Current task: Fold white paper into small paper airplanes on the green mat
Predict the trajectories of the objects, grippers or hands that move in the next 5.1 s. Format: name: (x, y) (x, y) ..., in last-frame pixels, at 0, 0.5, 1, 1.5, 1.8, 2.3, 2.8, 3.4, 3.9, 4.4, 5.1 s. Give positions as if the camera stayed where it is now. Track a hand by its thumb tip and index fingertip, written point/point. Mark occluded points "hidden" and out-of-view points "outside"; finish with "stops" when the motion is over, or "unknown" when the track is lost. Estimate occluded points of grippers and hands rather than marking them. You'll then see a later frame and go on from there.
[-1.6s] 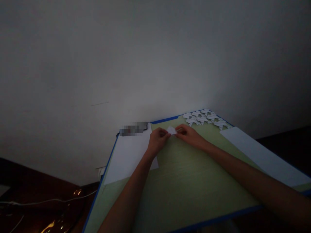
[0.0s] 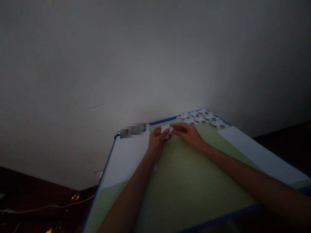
small folded white paper airplane: (167, 130) (169, 134) (172, 136) (170, 132) (170, 134) (171, 137) (172, 136) stops
left hand: (170, 130)/(165, 129) (173, 132)/(172, 133) (174, 134)/(172, 133) (170, 132)/(167, 130) (171, 132)/(169, 129) (172, 134)/(169, 131) (175, 136)/(168, 133) (175, 137)/(170, 134) (174, 135)/(169, 133) (173, 134)/(170, 129) (174, 134)/(170, 133)
right hand: (172, 132)/(170, 127) (174, 130)/(173, 130) (174, 131)/(172, 129) (171, 135)/(169, 133) (172, 135)/(171, 133) (173, 133)/(171, 132) (173, 132)/(173, 130) (174, 132)/(175, 132) (174, 133)/(175, 132) (174, 134)/(175, 122) (173, 132)/(175, 128)

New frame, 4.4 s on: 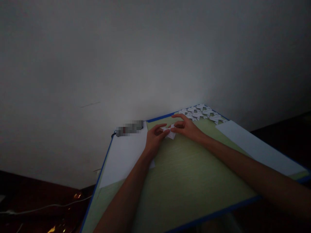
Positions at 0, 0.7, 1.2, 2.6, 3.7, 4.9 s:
right hand: (171, 130)/(172, 118) (170, 129)/(172, 124) (170, 129)/(172, 124) (172, 125)/(170, 127) stops

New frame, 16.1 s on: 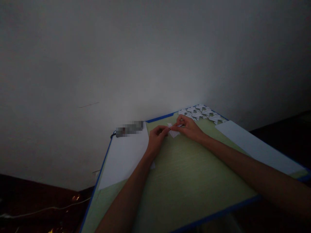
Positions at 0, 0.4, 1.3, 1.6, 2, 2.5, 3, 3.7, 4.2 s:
small folded white paper airplane: (173, 131) (174, 132) (172, 133) (171, 132) (170, 132) (169, 126) (169, 130) (167, 131) (168, 135)
left hand: (169, 128)/(169, 130) (170, 129)/(170, 133) (169, 128)/(169, 131) (167, 127)/(167, 131) (169, 128)/(168, 132) (170, 129)/(167, 125) (166, 128)/(164, 124) stops
right hand: (170, 128)/(178, 125) (170, 129)/(178, 126) (169, 133)/(172, 124) (169, 130)/(172, 128) (170, 131)/(171, 129) (172, 125)/(173, 124) (171, 132)/(169, 122) (171, 132)/(170, 130) (172, 132)/(171, 132)

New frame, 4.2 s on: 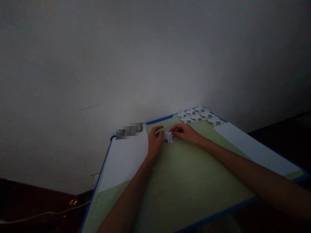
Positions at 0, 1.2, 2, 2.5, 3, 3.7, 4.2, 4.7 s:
small folded white paper airplane: (168, 137) (168, 136) (162, 135) (162, 134) (161, 135) (158, 130) (157, 130) (164, 132)
left hand: (163, 131)/(163, 127) (157, 131)/(158, 129) (153, 132)/(156, 130) (153, 132)/(156, 130) (153, 132)/(156, 130) (151, 132)/(154, 130) (158, 134)/(154, 126) (163, 136)/(162, 129)
right hand: (172, 134)/(170, 133) (178, 138)/(170, 139) (172, 140)/(163, 130) (171, 140)/(165, 137) (167, 142)/(162, 133) (168, 142)/(165, 138) (168, 142)/(165, 137) (172, 133)/(168, 131)

